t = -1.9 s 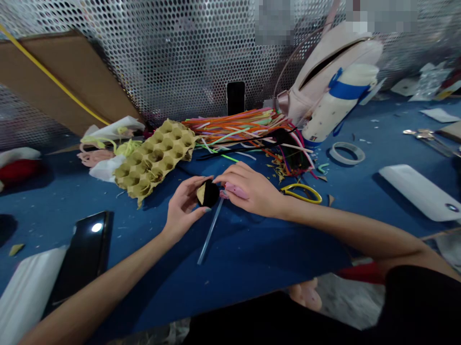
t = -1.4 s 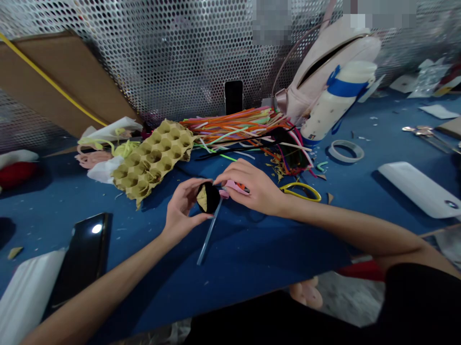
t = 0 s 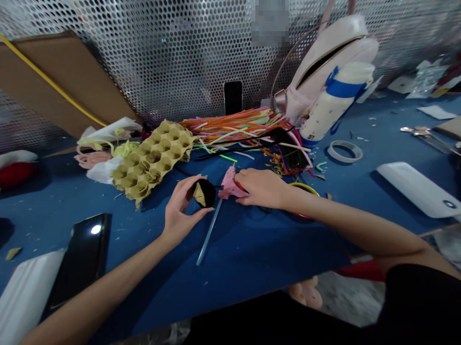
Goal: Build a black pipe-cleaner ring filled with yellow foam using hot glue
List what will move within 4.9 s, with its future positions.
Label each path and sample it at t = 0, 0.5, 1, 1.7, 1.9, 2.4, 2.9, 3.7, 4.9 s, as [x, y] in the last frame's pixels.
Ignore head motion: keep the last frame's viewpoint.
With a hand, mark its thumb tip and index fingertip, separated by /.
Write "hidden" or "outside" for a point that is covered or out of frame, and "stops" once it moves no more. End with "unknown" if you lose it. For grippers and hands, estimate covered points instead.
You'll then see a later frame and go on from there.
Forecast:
pink hot glue gun: [230, 185] [231, 168] [245, 143] [241, 159] [242, 159] [242, 159] [242, 159] [240, 157] [229, 179]
left hand: [213, 208]/[200, 176] [210, 203]/[198, 177] [210, 203]/[190, 172] [212, 208]/[197, 179] [213, 209]/[197, 180] [212, 209]/[198, 181] [212, 210]/[199, 181] [208, 203]/[188, 176] [208, 205]/[187, 178]
right hand: [239, 199]/[240, 185] [245, 181]/[237, 167] [250, 155]/[252, 164] [250, 166]/[251, 177] [252, 167]/[253, 176] [252, 168]/[257, 174] [251, 168]/[258, 174] [249, 167]/[244, 159] [229, 196]/[223, 201]

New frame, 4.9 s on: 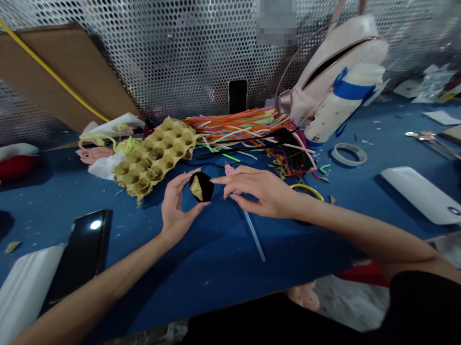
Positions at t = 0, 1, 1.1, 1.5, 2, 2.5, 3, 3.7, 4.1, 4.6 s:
left hand: [210, 204]/[190, 176] [212, 206]/[191, 176] [212, 206]/[191, 177] [212, 208]/[192, 177] [211, 207]/[192, 177] [213, 207]/[197, 174] [212, 205]/[199, 176] stops

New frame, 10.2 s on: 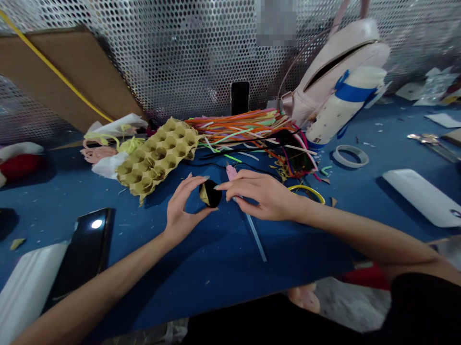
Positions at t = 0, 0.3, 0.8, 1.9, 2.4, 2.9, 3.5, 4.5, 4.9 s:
black pipe-cleaner ring with yellow filling: [210, 194] [210, 194] [213, 196] [218, 202] stops
left hand: [217, 205]/[207, 180] [217, 205]/[207, 180] [218, 207]/[210, 183] [220, 210]/[218, 189] stops

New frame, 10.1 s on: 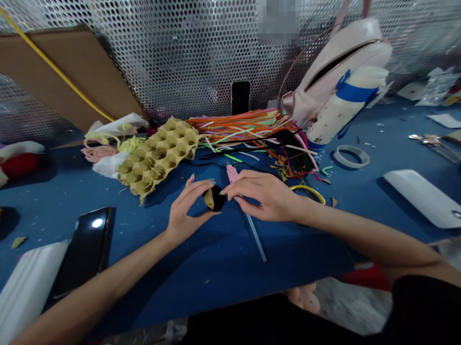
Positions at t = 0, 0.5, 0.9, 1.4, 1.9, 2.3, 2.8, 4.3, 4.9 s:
left hand: [220, 208]/[215, 185] [221, 208]/[215, 184] [221, 209]/[214, 184] [221, 209]/[214, 183] [221, 210]/[215, 183] [221, 209]/[215, 183] [221, 210]/[215, 184] [224, 218]/[221, 190] [223, 217]/[218, 186]
right hand: [237, 197]/[228, 201] [238, 195]/[230, 200] [242, 190]/[231, 195] [239, 193]/[231, 198] [239, 193]/[231, 197] [239, 194]/[230, 198] [240, 193]/[231, 199] [235, 187]/[234, 187] [230, 193]/[231, 191]

